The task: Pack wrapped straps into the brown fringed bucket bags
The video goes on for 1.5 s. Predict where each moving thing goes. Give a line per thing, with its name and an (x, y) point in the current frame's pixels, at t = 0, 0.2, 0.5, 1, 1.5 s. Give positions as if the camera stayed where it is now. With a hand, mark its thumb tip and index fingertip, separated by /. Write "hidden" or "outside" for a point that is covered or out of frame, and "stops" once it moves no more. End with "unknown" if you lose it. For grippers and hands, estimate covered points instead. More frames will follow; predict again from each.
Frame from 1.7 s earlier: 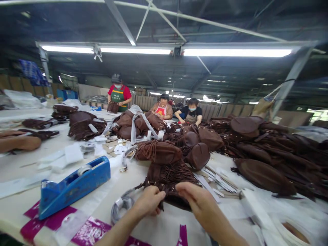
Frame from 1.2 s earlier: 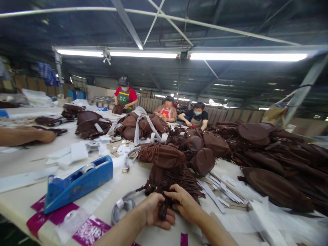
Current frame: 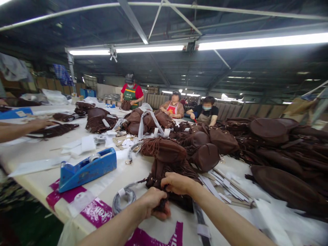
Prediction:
left hand: (166, 196)/(170, 206) (164, 194)/(168, 202) (166, 197)/(170, 204) (164, 203)/(167, 213) (164, 203)/(167, 207)

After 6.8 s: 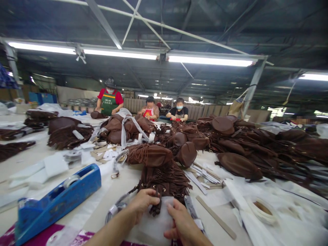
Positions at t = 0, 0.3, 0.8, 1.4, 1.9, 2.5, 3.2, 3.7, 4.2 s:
white wrapping sheet: (156, 222) (158, 221) (157, 224) (153, 224) (149, 226) (153, 224) stops
left hand: (161, 203)/(159, 199) (158, 208)/(155, 197) (158, 210)/(158, 205) (158, 209)/(156, 207) (156, 207)/(155, 207) (160, 207)/(156, 210) (154, 207)/(152, 211) (155, 204)/(151, 206) (160, 205)/(154, 208)
right hand: (163, 204)/(161, 202) (165, 205)/(161, 203) (169, 220)/(163, 219) (157, 210)/(161, 209) (157, 215)/(155, 212) (159, 211)/(156, 210) (157, 215)/(158, 210) (159, 210)/(152, 217) (157, 216)/(157, 218)

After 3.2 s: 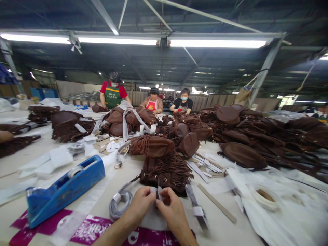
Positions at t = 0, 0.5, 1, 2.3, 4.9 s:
white wrapping sheet: (155, 210) (155, 206) (154, 209) (154, 200) (155, 197)
left hand: (156, 195)/(154, 198) (157, 192)/(153, 194) (162, 193)/(156, 196) (163, 199)/(158, 194) (164, 199)/(160, 201)
right hand: (159, 202)/(160, 198) (160, 198)/(154, 204) (159, 203)/(159, 205) (158, 190)/(162, 185) (191, 212)/(195, 222)

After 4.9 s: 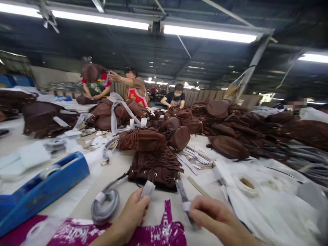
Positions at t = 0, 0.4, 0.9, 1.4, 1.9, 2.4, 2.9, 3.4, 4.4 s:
white wrapping sheet: (147, 193) (150, 193) (148, 192) (150, 193) (148, 190) (148, 187) (149, 188) (148, 189) (151, 193)
left hand: (156, 195)/(151, 197) (153, 199)/(155, 198) (154, 196)/(153, 194) (155, 201)/(154, 194) (148, 185)/(148, 193) (150, 183)/(148, 192) (150, 186)/(149, 194) (148, 188)/(146, 195) (152, 192)/(155, 191)
right hand: (183, 210)/(187, 219) (151, 198)/(156, 203) (154, 196)/(151, 183) (153, 209)/(156, 187) (159, 214)/(161, 192) (153, 198)/(156, 190) (156, 195)/(157, 194) (156, 200)/(157, 201) (151, 204)/(148, 215)

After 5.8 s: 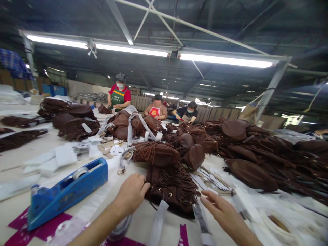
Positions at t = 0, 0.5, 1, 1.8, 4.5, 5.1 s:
brown fringed bucket bag: (172, 186) (173, 187) (174, 186) (171, 185) (38, 133) (36, 135)
white wrapping sheet: (160, 219) (160, 219) (160, 219) (170, 186) (67, 124) (66, 124)
brown fringed bucket bag: (157, 154) (157, 154) (157, 154) (157, 154) (152, 156) (170, 171)
left hand: (148, 185)/(146, 190) (155, 184)/(156, 190) (151, 188)/(156, 192) (145, 188)/(145, 187) (79, 116)/(79, 114) (152, 175)/(152, 175)
right hand: (200, 198)/(198, 196) (188, 193)/(184, 194) (189, 202)/(186, 206) (195, 206)/(195, 204) (164, 167)/(157, 166) (196, 170)/(189, 169)

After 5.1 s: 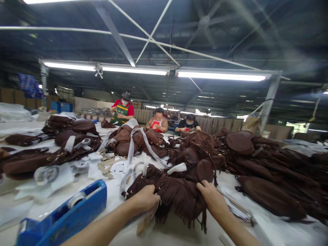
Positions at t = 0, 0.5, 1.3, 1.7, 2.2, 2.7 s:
brown fringed bucket bag: (177, 195) (177, 203) (194, 195) (181, 205) (184, 205) (191, 208)
left hand: (156, 201)/(157, 200) outside/(191, 213) (140, 188)/(148, 180) (134, 184)/(140, 182) (152, 205)/(152, 209) unknown
right hand: (207, 194)/(198, 192) (194, 189)/(198, 196) (212, 181)/(201, 179) (203, 197)/(189, 194) (181, 217)/(170, 214) (146, 201)/(146, 199)

